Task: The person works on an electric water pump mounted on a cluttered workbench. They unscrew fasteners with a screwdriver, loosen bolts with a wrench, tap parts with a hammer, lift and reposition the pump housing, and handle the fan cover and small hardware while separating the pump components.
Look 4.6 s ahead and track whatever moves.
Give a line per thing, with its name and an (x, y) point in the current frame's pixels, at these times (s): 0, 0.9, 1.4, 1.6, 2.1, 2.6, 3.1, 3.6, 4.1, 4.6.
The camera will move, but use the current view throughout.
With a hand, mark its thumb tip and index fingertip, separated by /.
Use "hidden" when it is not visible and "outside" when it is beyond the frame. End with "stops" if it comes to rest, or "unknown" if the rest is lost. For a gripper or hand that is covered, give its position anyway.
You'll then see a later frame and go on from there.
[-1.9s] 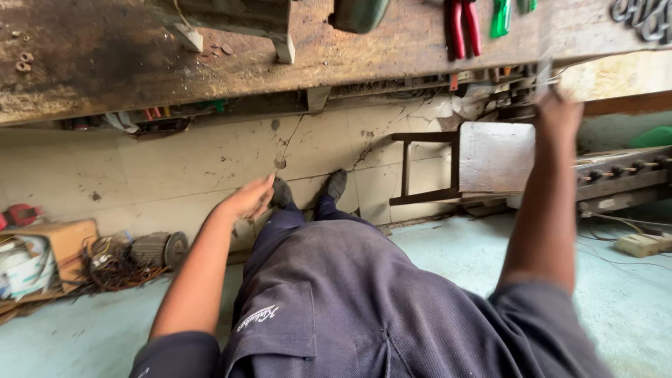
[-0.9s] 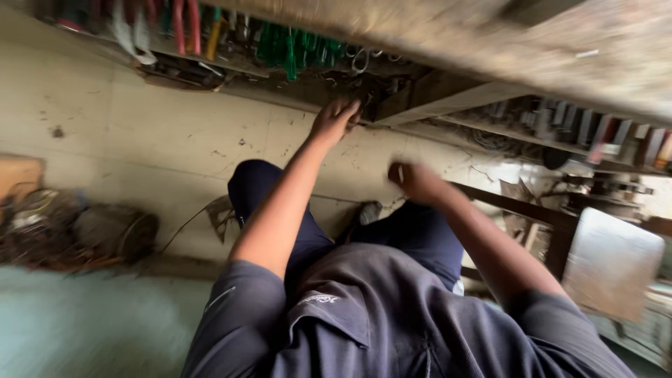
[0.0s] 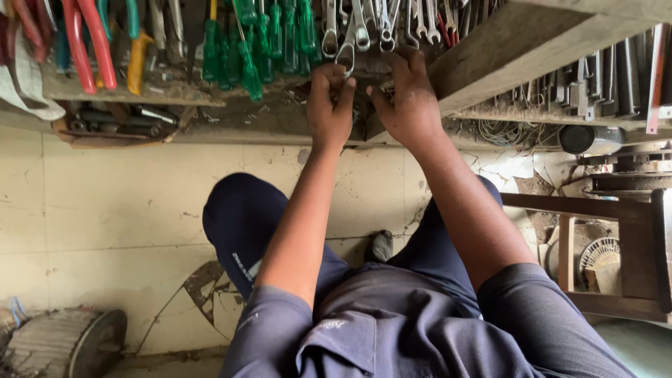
offset ring spanner: (384, 19) (384, 19) (371, 18) (366, 18) (423, 62) outside outside outside outside outside
left hand: (353, 74)/(343, 64) (356, 90)/(345, 70) (357, 90)/(348, 70) (358, 85)/(349, 65) (357, 81)/(346, 51) outside outside outside outside outside
right hand: (375, 91)/(387, 54) (383, 85)/(383, 55) (365, 58)/(360, 24) (373, 43)/(369, 18) (485, 74)/(491, 71) outside outside/(651, 328) outside (649, 144)/outside outside/(669, 151)

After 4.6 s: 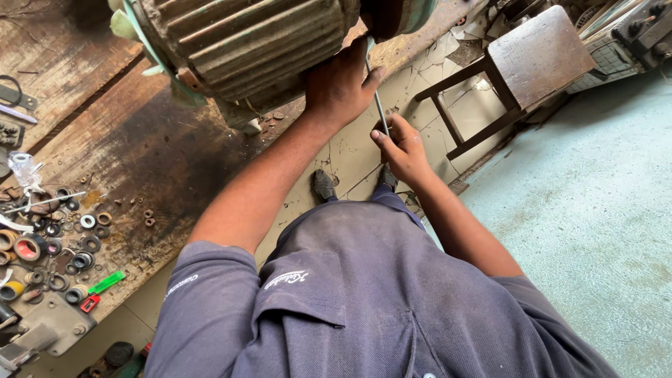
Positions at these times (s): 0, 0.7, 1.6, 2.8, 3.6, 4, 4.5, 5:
offset ring spanner: (377, 99) (358, 87) (375, 98) (371, 99) (372, 34) (369, 48) (367, 63) (366, 41)
metal-handled ball-peen hammer: hidden hidden hidden (429, 105) (394, 76) (364, 67) (363, 59) (375, 93)
left hand: (382, 70)/(369, 35) (364, 78)/(353, 39) (367, 61)/(356, 41) (364, 62)/(362, 30) (374, 49)/(369, 23) (365, 48)/(357, 38) (370, 76)/(388, 90) (372, 70)/(382, 84)
right hand: (375, 135)/(379, 134) (354, 111)/(356, 110) outside (419, 132)/(423, 126) (421, 80)/(407, 51) (383, 54)/(365, 42) (376, 42)/(368, 24) (390, 21)/(350, 27)

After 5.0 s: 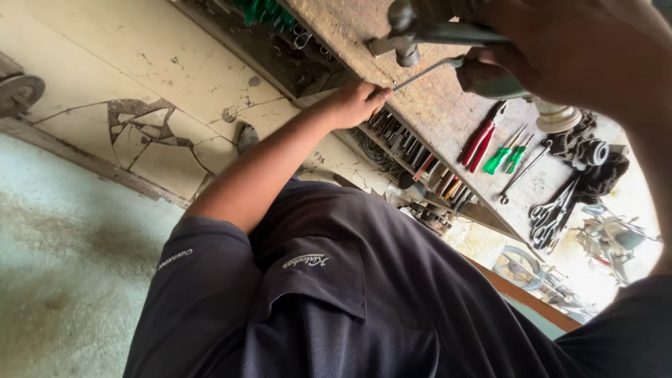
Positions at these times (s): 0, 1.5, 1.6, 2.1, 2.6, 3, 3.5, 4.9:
metal-handled ball-peen hammer: (462, 35) (462, 31) (456, 32) (457, 2) (457, 36) (457, 35) (454, 15) (445, 172)
right hand: (490, 57)/(485, 14) (478, 78)/(456, 23) (487, 81)/(462, 27) (477, 58)/outside (460, 83)/(444, 34) (475, 71)/(459, 30) (474, 41)/(460, 3) (429, 188)/(427, 180)

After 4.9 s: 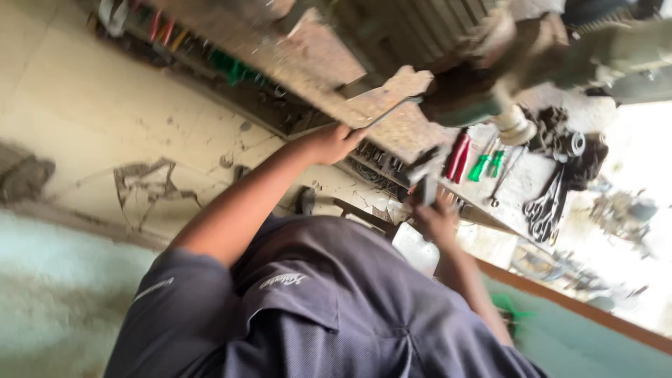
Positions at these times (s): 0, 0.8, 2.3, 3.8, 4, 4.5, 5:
offset ring spanner: (386, 113) (357, 110) (344, 129) (347, 135) (342, 135) (336, 135) (318, 126)
metal-handled ball-peen hammer: (428, 187) (360, 149) (360, 171) (305, 168) (306, 169) (261, 189) (264, 195)
left hand: (371, 125)/(356, 133) (348, 122)/(328, 148) (386, 106)/(391, 98) (391, 102)/(380, 99) (389, 105)/(381, 101) (378, 106)/(387, 98) (354, 106)/(356, 101)
right hand: (417, 204)/(414, 196) (350, 132)/(350, 129) (353, 158)/(348, 153) (320, 156)/(298, 159) (320, 156)/(299, 162) (245, 191)/(248, 189) (246, 202)/(249, 191)

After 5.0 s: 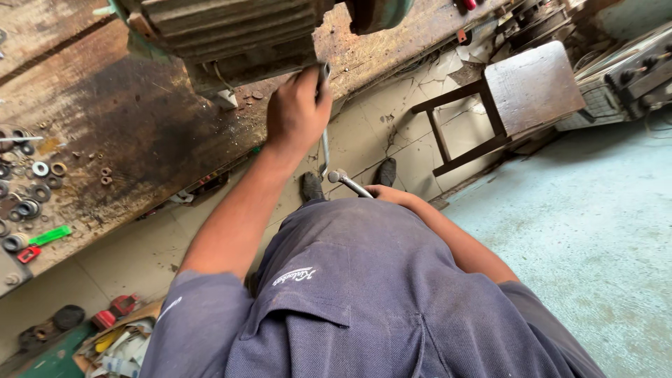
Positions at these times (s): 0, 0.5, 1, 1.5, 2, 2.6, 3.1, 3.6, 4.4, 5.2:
offset ring spanner: (324, 128) (263, 192) (250, 196) (273, 194) (349, 182) (377, 174) (365, 166) (315, 156) (347, 119) (415, 95)
metal-handled ball-peen hammer: (357, 188) (351, 187) (340, 204) (353, 188) (383, 193) (416, 150) (461, 115) (429, 31) outside outside
left hand: (328, 81)/(324, 75) (262, 157)/(260, 152) (251, 163)/(251, 154) (276, 163)/(277, 153) (348, 155)/(347, 143) (369, 146)/(365, 133) (357, 140)/(353, 130) (313, 138)/(311, 130) (352, 110)/(347, 102) (415, 86)/(408, 79)
right hand: (351, 207)/(346, 195) (351, 211)/(346, 196) (342, 217)/(342, 206) (359, 207)/(354, 190) (391, 207)/(380, 192) (429, 164)/(414, 148) (466, 133)/(458, 117) (425, 53)/(432, 27) outside (422, 100)/(417, 84)

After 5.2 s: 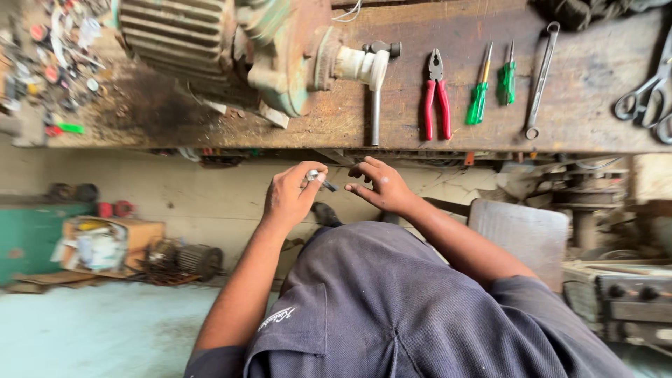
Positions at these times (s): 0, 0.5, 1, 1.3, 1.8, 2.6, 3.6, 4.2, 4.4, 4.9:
offset ring spanner: (320, 181) (326, 176) (324, 178) (315, 178) (309, 182) (376, 217) (436, 103) (410, 91) stops
short green screwdriver: (508, 79) (508, 79) (508, 79) (508, 79) (508, 79) (508, 79) (508, 79) (508, 79) (513, 81) (495, 138)
left hand: (323, 174)/(323, 166) (325, 170)/(325, 162) (322, 168)/(320, 160) (314, 168)/(312, 160) (295, 166)/(293, 158) (325, 161)/(294, 121) (317, 123)/(317, 109) (288, 114)/(288, 108) (287, 119)/(286, 119) (275, 144)/(280, 157)
right hand: (349, 190)/(355, 176) (337, 193)/(341, 173) (471, 351)/(401, 335) (437, 327)/(378, 318) (331, 210)/(328, 184) (383, 247)/(389, 233) (439, 141)/(433, 120) (506, 94)/(523, 71) (506, 90)/(512, 73) (495, 133)/(502, 125)

